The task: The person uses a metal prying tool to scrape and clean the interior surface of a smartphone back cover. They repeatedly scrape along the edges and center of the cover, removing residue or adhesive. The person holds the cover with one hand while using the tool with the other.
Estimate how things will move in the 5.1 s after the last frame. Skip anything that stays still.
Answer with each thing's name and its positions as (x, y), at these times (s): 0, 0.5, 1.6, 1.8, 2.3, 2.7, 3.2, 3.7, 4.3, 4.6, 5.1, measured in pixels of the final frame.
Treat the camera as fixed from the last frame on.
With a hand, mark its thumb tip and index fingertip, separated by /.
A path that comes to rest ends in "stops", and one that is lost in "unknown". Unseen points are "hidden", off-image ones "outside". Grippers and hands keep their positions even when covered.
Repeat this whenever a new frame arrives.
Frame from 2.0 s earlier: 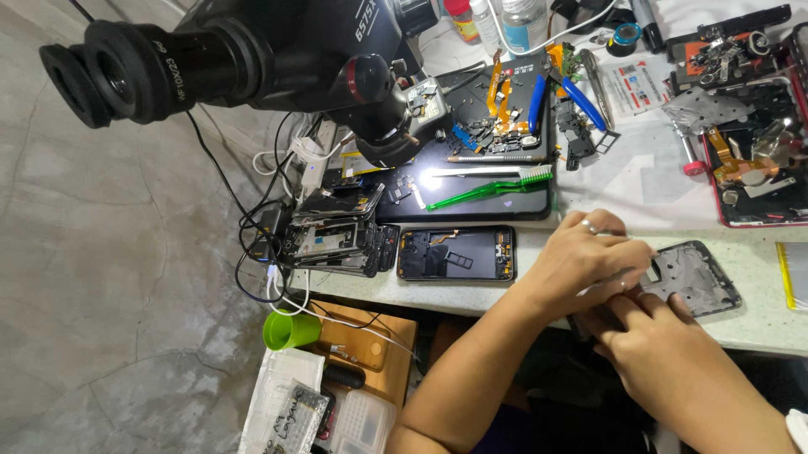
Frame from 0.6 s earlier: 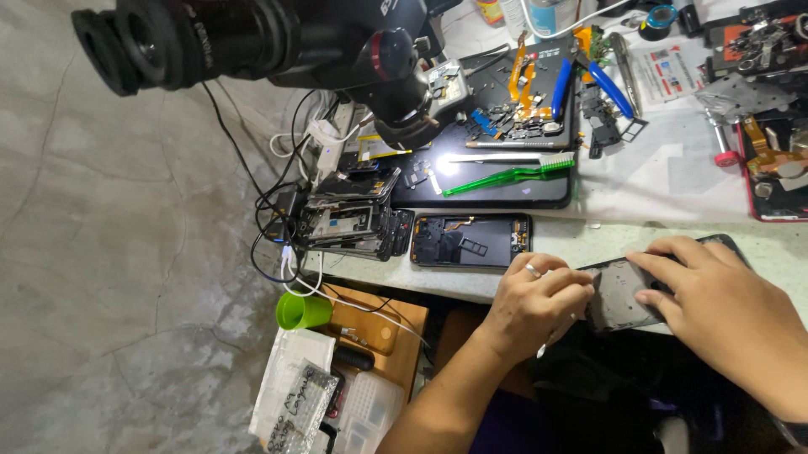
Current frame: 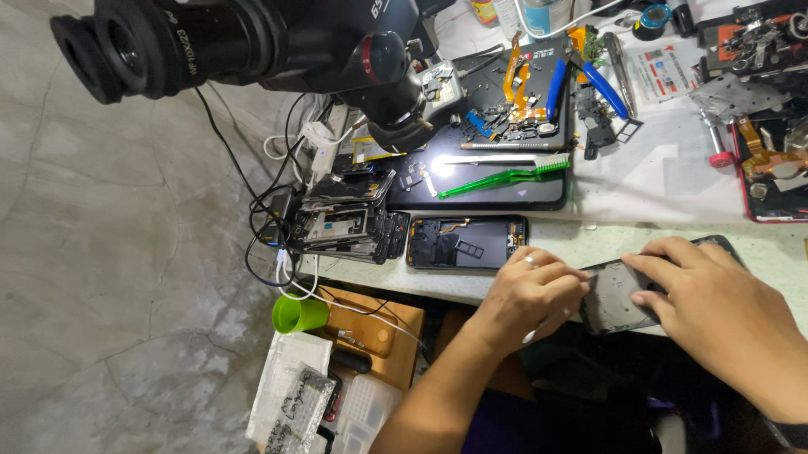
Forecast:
thin metal prying tool: (545, 318) (541, 304) (549, 292) (549, 298) (551, 308) (547, 307) (544, 308) (542, 308) (545, 329) (542, 327) (552, 324)
left hand: (578, 298)/(581, 289) (578, 291)/(581, 282) (588, 284)/(587, 279) (593, 286)/(590, 281) (588, 292)/(586, 287) (587, 289)/(584, 288) (586, 289)/(580, 288) (581, 286)/(574, 289) (575, 301)/(571, 300) (579, 295)/(578, 294) (587, 298)/(588, 293)
right hand: (637, 301)/(631, 262) (636, 301)/(627, 262) (637, 302)/(628, 264) (635, 303)/(628, 266) (636, 302)/(629, 268) (636, 302)/(629, 267) (635, 301)/(628, 266) (632, 300)/(626, 266) (650, 281)/(626, 261) (653, 285)/(629, 262) (657, 281)/(658, 259)

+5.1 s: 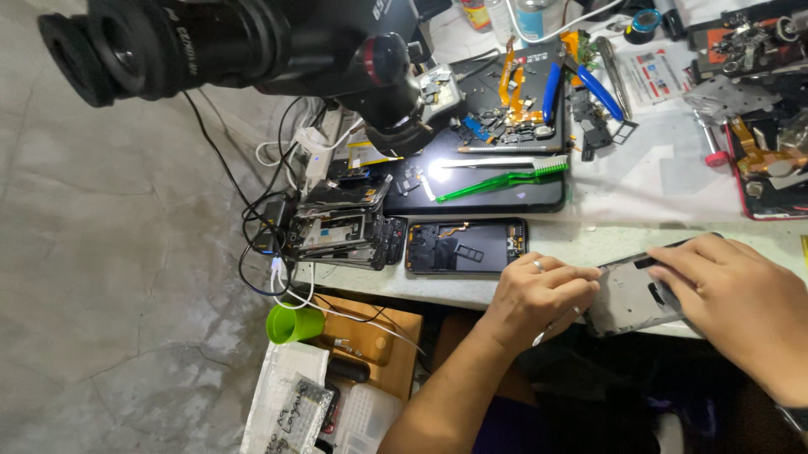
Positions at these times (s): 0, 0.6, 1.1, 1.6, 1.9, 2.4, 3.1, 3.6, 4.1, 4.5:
thin metal prying tool: (555, 323) (551, 321) (587, 334) (595, 330) (573, 317) (593, 330) (570, 306) (591, 331) (578, 335) (573, 337)
left hand: (589, 296)/(591, 290) (593, 290)/(589, 291) (610, 295)/(614, 286) (612, 290)/(613, 286) (611, 280)/(605, 282) (608, 290)/(610, 285) (594, 278)/(592, 275) (601, 289)/(604, 286) (592, 299)/(595, 288) (587, 295)/(589, 289)
right hand: (657, 276)/(657, 255) (665, 275)/(649, 258) (642, 262)/(656, 249) (640, 263)/(642, 247) (644, 266)/(642, 250) (634, 262)/(634, 245) (665, 242)/(674, 238) (745, 202)/(740, 203) (740, 206)/(747, 208) (755, 193)/(755, 192)

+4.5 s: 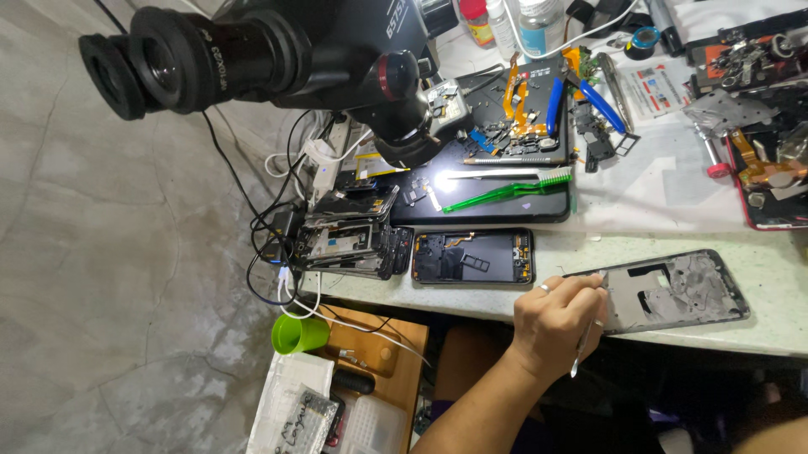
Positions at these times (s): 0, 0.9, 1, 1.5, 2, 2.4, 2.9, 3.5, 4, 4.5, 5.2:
gray smartphone back cover: (659, 294) (654, 296) (656, 298) (657, 298) (666, 295) (650, 293) (647, 296) (646, 298) (642, 295) (650, 296) (654, 294)
thin metal prying tool: (583, 344) (578, 344) (580, 345) (582, 345) (596, 342) (546, 344) (540, 361) (554, 327) (516, 350) (528, 353) (535, 351)
left hand: (596, 303)/(598, 297) (598, 308)/(593, 304) (595, 306)/(593, 304) (598, 305)/(596, 302) (613, 303)/(613, 297) (576, 311)/(574, 304) (559, 326)/(564, 312) (559, 291)/(570, 287) (559, 330)/(565, 314) (565, 319)/(575, 312) (567, 318)/(567, 307)
right hand: (758, 203)/(759, 202) (746, 190)/(734, 175) (723, 188)/(710, 173) (700, 216)/(688, 198) (666, 305)/(672, 276) (642, 320)/(637, 266) (649, 317)/(632, 271) (646, 317)/(631, 273) (621, 336)/(632, 272) (624, 346)/(619, 280) (617, 349)/(612, 276)

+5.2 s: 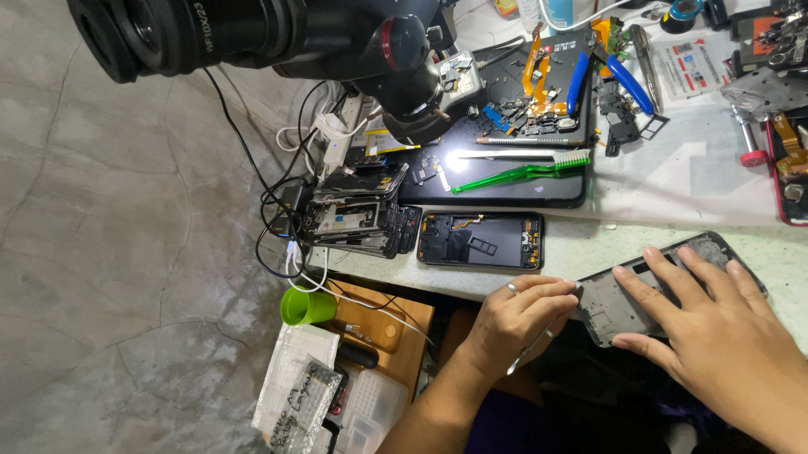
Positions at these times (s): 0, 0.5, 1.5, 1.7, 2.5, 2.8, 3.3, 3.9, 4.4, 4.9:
gray smartphone back cover: (667, 290) (671, 292) (655, 302) stops
thin metal prying tool: (535, 340) (571, 334) (568, 338) (604, 316) (594, 323) (625, 307) (620, 311) (598, 329) (619, 315) (612, 320)
left hand: (572, 309)/(572, 299) (597, 306)/(607, 286) (593, 315)/(606, 296) (635, 294)/(648, 274) (632, 296)/(641, 280) (660, 284)/(668, 267) (653, 291)/(661, 274) (625, 309)/(648, 282) (649, 292)/(660, 274) (644, 296)/(650, 279)
right hand: (622, 344)/(624, 269) (625, 345)/(628, 271) (629, 351)/(638, 294) (634, 351)/(652, 302) (650, 370)/(660, 317) (652, 368)/(677, 333) (651, 367)/(671, 331) (651, 368)/(656, 317) (654, 369)/(669, 328) (654, 371)/(666, 330)

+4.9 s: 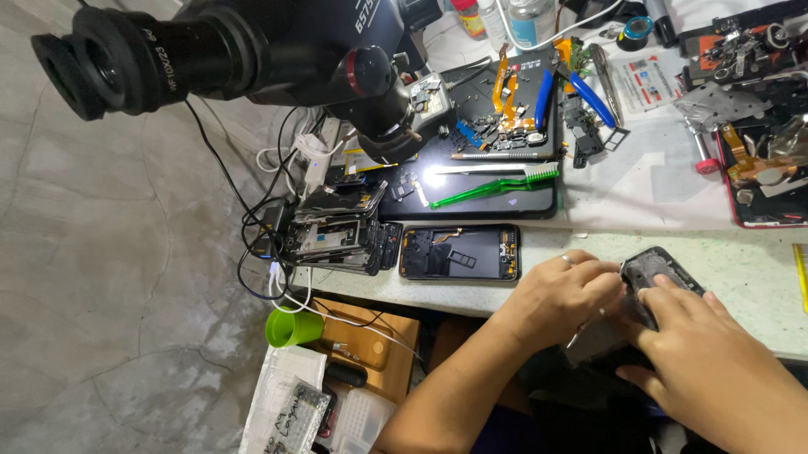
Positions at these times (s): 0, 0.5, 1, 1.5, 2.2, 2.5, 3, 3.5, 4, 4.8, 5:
thin metal prying tool: (583, 327) (584, 337) (588, 342) (595, 329) (595, 329) (599, 321) (578, 334) (538, 339) (541, 345) stops
left hand: (611, 303)/(615, 285) (605, 310)/(612, 295) (612, 310)/(612, 299) (616, 303)/(627, 287) (621, 301)/(637, 285) (626, 296)/(643, 278) (608, 311)/(618, 294) (568, 312)/(571, 304) (572, 316)/(572, 306) stops
right hand: (629, 374)/(639, 333) (632, 375)/(635, 329) (633, 379)/(643, 336) (625, 377)/(648, 337) (624, 376)/(651, 335) (624, 379)/(647, 331) (628, 370)/(634, 329) (629, 304)/(634, 258) (631, 306)/(632, 263) (631, 308)/(643, 259) (631, 310)/(645, 258)

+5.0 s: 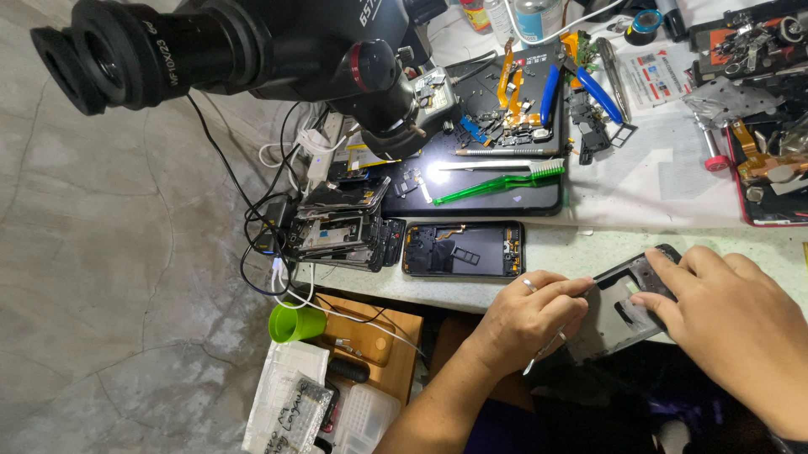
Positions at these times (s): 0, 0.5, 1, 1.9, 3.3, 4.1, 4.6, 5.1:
gray smartphone back cover: (621, 304) (624, 304) (625, 306) (630, 302) (624, 298) (638, 298) (644, 299) (645, 299)
thin metal prying tool: (545, 346) (549, 348) (549, 349) (590, 335) (545, 348) (600, 326) (611, 318) (607, 316)
left hand: (580, 315)/(580, 306) (580, 319)/(585, 306) (579, 320)/(584, 308) (610, 302)/(619, 288) (574, 313)/(578, 300) (627, 293)/(627, 280) (643, 288)/(642, 278) (637, 289)/(648, 280)
right hand: (639, 307)/(654, 255) (640, 304)/(646, 258) (642, 307)/(650, 260) (645, 306)/(649, 264) (644, 312)/(651, 259) (654, 310)/(658, 257) (649, 314)/(671, 245) (653, 307)/(689, 238)

